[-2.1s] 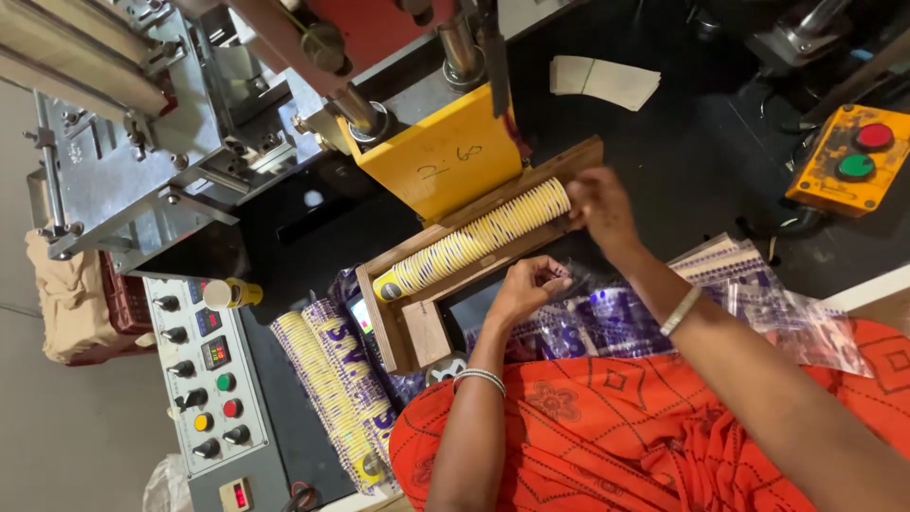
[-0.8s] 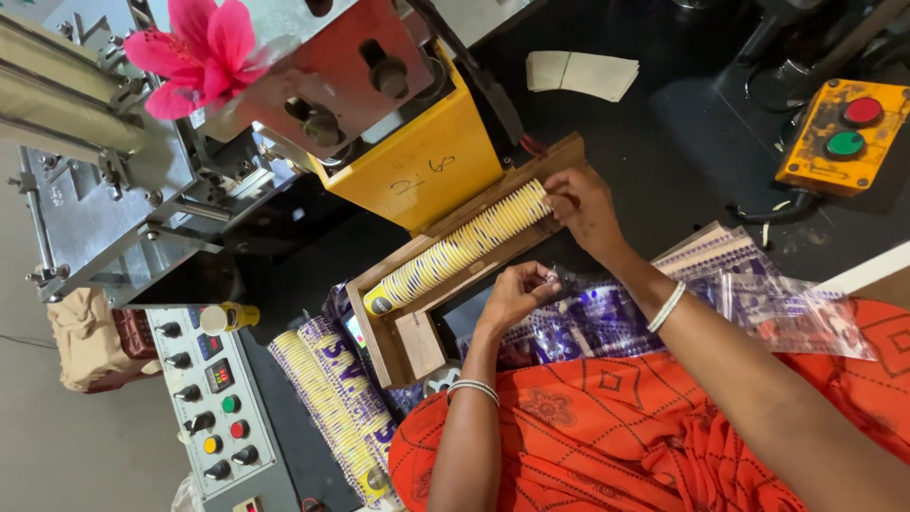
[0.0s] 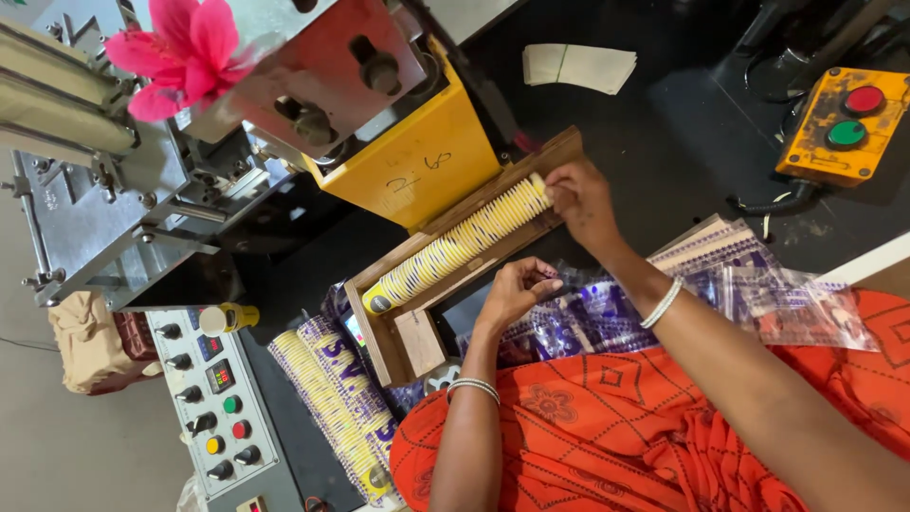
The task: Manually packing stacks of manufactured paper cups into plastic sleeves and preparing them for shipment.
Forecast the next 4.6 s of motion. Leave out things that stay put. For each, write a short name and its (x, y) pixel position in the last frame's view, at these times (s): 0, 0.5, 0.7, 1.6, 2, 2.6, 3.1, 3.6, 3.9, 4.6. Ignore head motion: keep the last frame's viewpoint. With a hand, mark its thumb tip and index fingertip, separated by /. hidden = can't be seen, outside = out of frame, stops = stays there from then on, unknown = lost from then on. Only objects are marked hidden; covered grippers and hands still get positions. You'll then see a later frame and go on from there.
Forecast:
long stack of yellow paper cups: (455, 246) (454, 248) (454, 248) (454, 248) (454, 248) (456, 238) (533, 252) (698, 425) (671, 448) (640, 466)
clear plastic sleeve with purple print: (682, 306) (678, 307) (663, 299) (586, 284) (565, 282) (551, 277) (531, 297) (681, 345) (632, 421) (584, 412)
yellow paper cup: (542, 188) (635, 135) (640, 154) (652, 152) (652, 152) (638, 155) (685, 165) stops
yellow paper cup: (611, 148) (639, 131) (640, 152) (616, 116) (634, 95) (645, 146) hidden hidden hidden hidden
left hand: (561, 285)/(553, 282) (563, 282)/(558, 280) (550, 273)/(544, 270) (435, 274)/(427, 281) (452, 270)/(442, 277) (407, 281)/(392, 281) (424, 262)/(415, 261) (660, 353)/(651, 342) (615, 397)/(606, 380) (550, 374)/(565, 355)
right hand: (554, 185)/(556, 177) (624, 173)/(613, 165) (629, 181)/(614, 176) (633, 143)/(625, 136) (635, 113)/(636, 79) (629, 158)/(635, 132) (606, 264)/(579, 274) (685, 364)/(667, 294) (649, 410)/(659, 314) (662, 448)/(586, 406)

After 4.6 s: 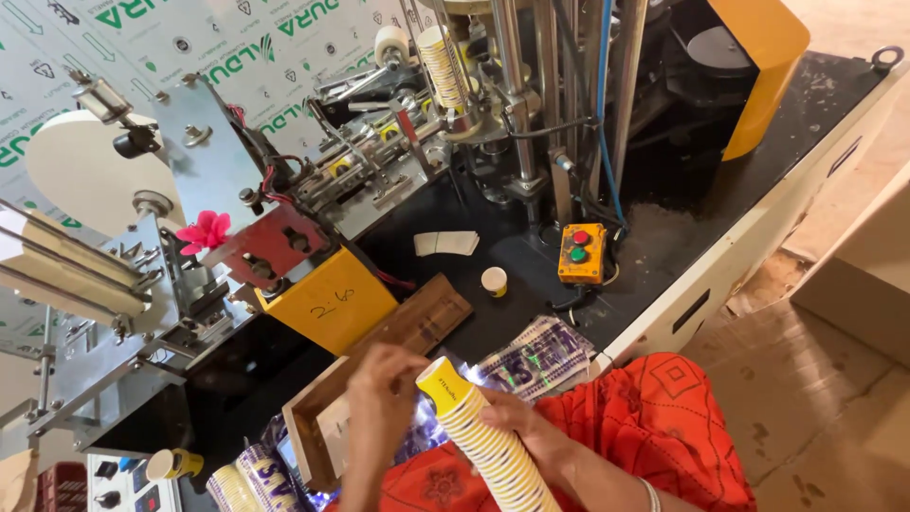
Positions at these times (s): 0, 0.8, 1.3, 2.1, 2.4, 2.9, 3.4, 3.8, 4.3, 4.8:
long stack of yellow paper cups: (486, 441) (522, 453) (492, 364) (539, 430) outside (581, 407) (597, 411) (655, 409) (554, 456) (597, 428)
clear plastic sleeve with purple print: (448, 405) (510, 430) (489, 361) (550, 442) outside (581, 407) (598, 410) (655, 409) (554, 456) (597, 428)
left hand: (427, 383)/(432, 366) (519, 456)/(519, 449) (573, 453)/(573, 446) outside/(577, 418) outside/(605, 509) (456, 402)/(435, 349) (591, 467)/(581, 506) (466, 326)/(497, 346) (448, 324)/(488, 345) (595, 389)/(596, 365)
right hand: (485, 410)/(452, 407) (591, 493)/(583, 490) (563, 447)/(531, 411) (612, 439)/(588, 443) (663, 434)/(668, 434) (605, 377)/(594, 356) (592, 347)/(593, 326) (568, 331)/(573, 309) (569, 339)/(556, 334) (588, 339)/(582, 337)

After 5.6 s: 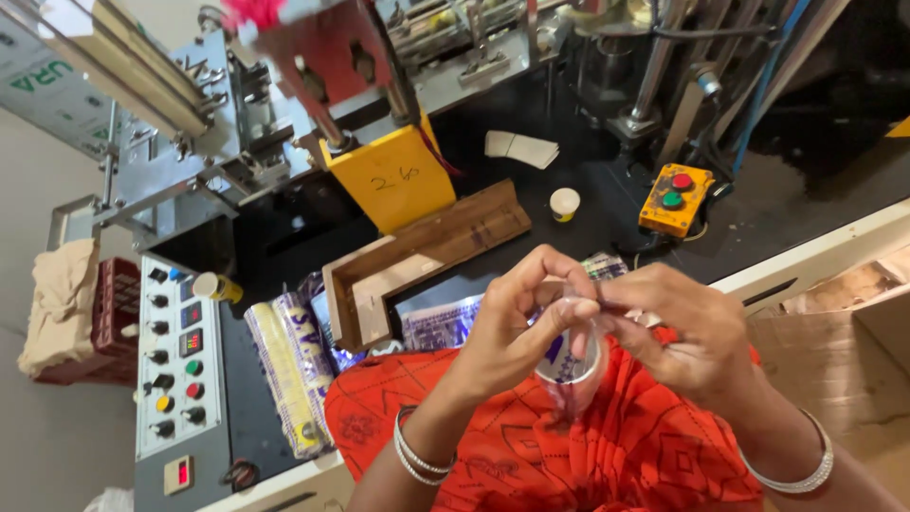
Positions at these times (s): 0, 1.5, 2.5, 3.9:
long stack of yellow paper cups: (572, 363) (587, 387) (333, 341) (338, 378)
clear plastic sleeve with purple print: (572, 363) (587, 387) (333, 341) (338, 378)
yellow paper cup: (564, 205) (564, 205) (576, 215) (361, 296)
left hand: (588, 301)/(582, 293) (578, 325)/(579, 314) (373, 362)/(330, 355) (378, 388)/(368, 377)
right hand: (608, 322)/(609, 305) (614, 322)/(604, 290) (555, 253)/(555, 231) (386, 304)/(380, 285)

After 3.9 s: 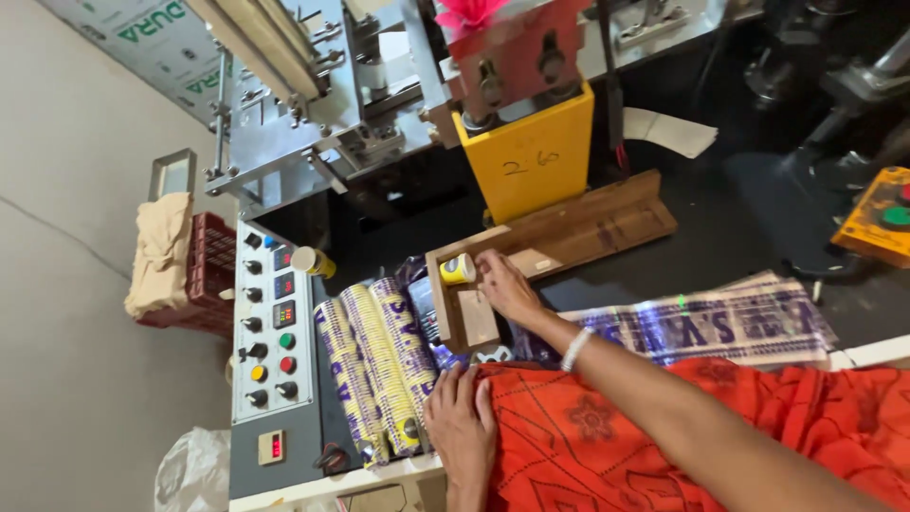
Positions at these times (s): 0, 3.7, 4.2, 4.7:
left hand: (482, 382)/(470, 367) (187, 32)/(204, 46) (516, 270)/(519, 265) unknown

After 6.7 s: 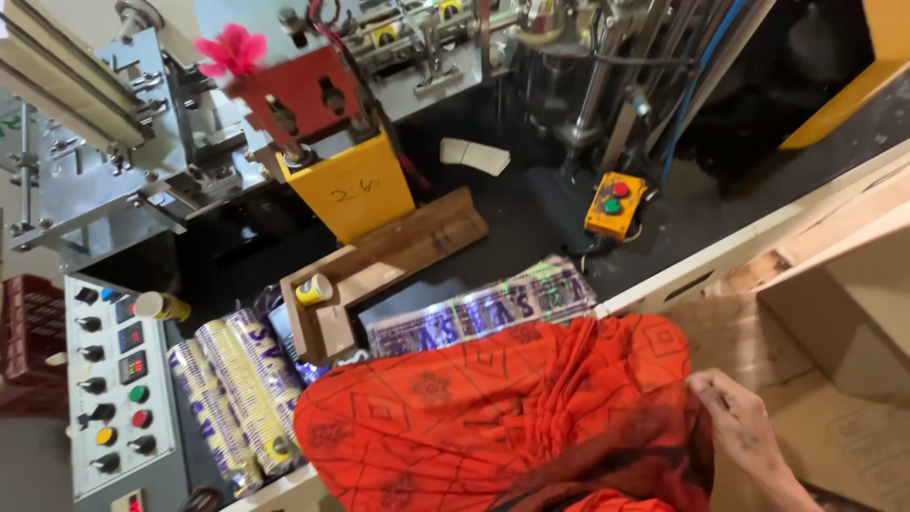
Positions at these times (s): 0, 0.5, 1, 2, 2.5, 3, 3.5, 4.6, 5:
clear plastic sleeve with purple print: (481, 313) (481, 313) (481, 313) (481, 313) (481, 313) (481, 313) (481, 313) (510, 297) (508, 306)
right hand: (698, 386)/(691, 389) (678, 426)/(679, 425) (610, 423)/(617, 416) (613, 440)/(594, 415) (545, 408)/(550, 396) (525, 377)/(533, 379) (545, 337)/(554, 326) (518, 298)/(531, 293) (525, 293)/(545, 306)

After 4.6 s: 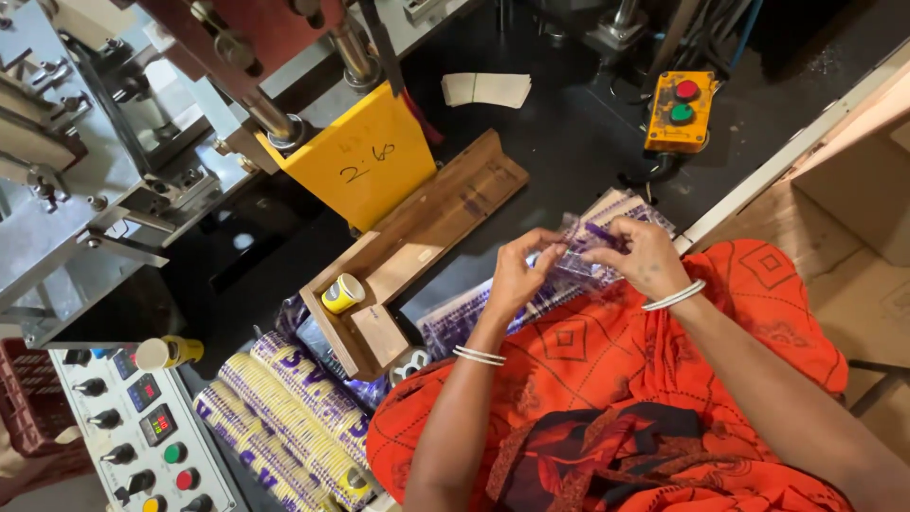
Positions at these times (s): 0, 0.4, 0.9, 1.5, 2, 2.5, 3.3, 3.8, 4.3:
clear plastic sleeve with purple print: (576, 259) (577, 271) (572, 287) (577, 284) (571, 294) (568, 295) (521, 323) (533, 292) (614, 274)
left hand: (558, 250)/(561, 242) (552, 246)/(553, 242) (575, 263)/(569, 258) (567, 282)/(563, 265) (558, 297)/(561, 285) (555, 286)/(558, 278) (514, 289)/(514, 291) (330, 299)/(334, 304) (515, 268)/(515, 268)
right hand: (587, 259)/(599, 249) (596, 251)/(623, 262) (585, 272)/(597, 274) (588, 268)/(585, 259) (583, 284)/(581, 273) (580, 284)/(576, 268) (545, 318)/(511, 263) (680, 243)/(661, 241) unknown

